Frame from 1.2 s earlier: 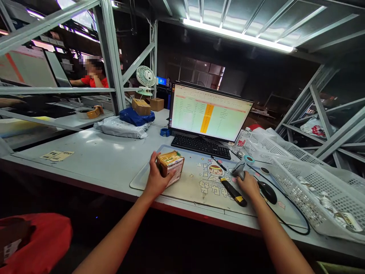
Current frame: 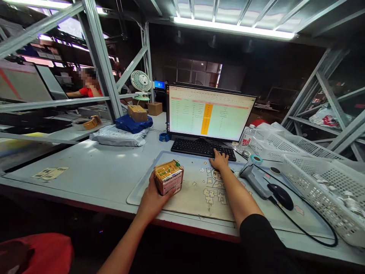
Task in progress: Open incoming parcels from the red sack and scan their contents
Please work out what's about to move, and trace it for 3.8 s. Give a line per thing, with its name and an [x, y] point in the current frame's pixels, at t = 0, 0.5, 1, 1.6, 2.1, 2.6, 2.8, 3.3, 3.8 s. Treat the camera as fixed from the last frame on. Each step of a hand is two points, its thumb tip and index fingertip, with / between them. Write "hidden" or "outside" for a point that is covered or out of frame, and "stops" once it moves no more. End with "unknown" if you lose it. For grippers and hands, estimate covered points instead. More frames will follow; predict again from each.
small taped cardboard box: [169, 177] [171, 178] [172, 179] [192, 179] [194, 183] [193, 183] [191, 183] [180, 170] [192, 181]
black and yellow utility knife: [244, 202] [244, 202] [244, 202] [232, 188] [215, 176] [215, 179] [214, 184] [220, 180] [206, 180]
left hand: [173, 187]/[154, 170] [173, 188]/[155, 167] [174, 191]/[154, 170] [188, 193]/[176, 168] [190, 197]/[183, 176] [190, 195]/[182, 179] [190, 195]/[181, 181] [184, 179]/[178, 162] [197, 191]/[191, 172]
right hand: [210, 158]/[215, 149] [213, 182]/[207, 152] outside/[262, 251] [233, 192]/[234, 185] [211, 169]/[215, 178] [211, 173]/[217, 182] [211, 179]/[220, 188] [216, 177]/[213, 169] [206, 182]/[197, 168]

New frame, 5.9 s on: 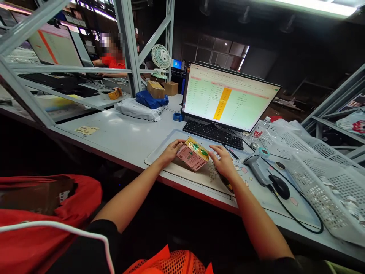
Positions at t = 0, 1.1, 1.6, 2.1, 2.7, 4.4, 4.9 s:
small taped cardboard box: [193, 155] [187, 158] [187, 158] [191, 158] [188, 161] hidden hidden
left hand: [185, 143]/[187, 143] [186, 157]/[184, 149] [187, 159]/[183, 154] [187, 156]/[189, 149] [185, 155]/[189, 155] unknown
right hand: [209, 152]/[207, 146] [189, 147]/[190, 148] [189, 145]/[190, 148] [191, 140]/[193, 144] [191, 142]/[193, 147] unknown

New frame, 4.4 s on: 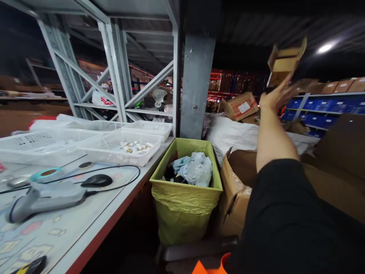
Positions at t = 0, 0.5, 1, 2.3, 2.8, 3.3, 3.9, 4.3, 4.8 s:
small taped cardboard box: [285, 63] [228, 110] hidden hidden hidden hidden hidden hidden hidden
grey barcode scanner: [46, 200] [46, 200] [46, 200] outside [41, 215] stops
right hand: [262, 87]/[284, 77] [213, 115]/[215, 112] [98, 178]/[95, 173] outside unknown

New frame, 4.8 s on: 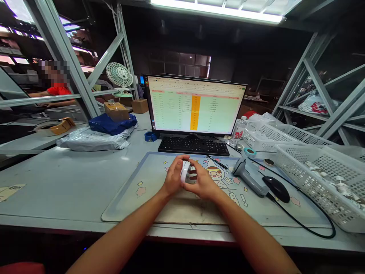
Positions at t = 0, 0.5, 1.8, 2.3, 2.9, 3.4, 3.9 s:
round white cosmetic jar: [188, 172] [202, 166] [196, 185] [186, 175] [182, 176] [183, 177] [191, 173]
clear round jar lid: [192, 174] [178, 173] hidden hidden hidden hidden hidden
left hand: [181, 158]/[188, 159] [181, 158]/[183, 161] [201, 191]/[206, 181] [193, 177]/[189, 172] [191, 179]/[186, 172] [191, 182]/[186, 170] [193, 183]/[194, 161]
right hand: [181, 186]/[182, 162] [211, 174]/[199, 153] [205, 162]/[206, 174] [269, 182]/[269, 175] [268, 185]/[270, 179] [267, 184]/[267, 179] [276, 178]/[275, 171]

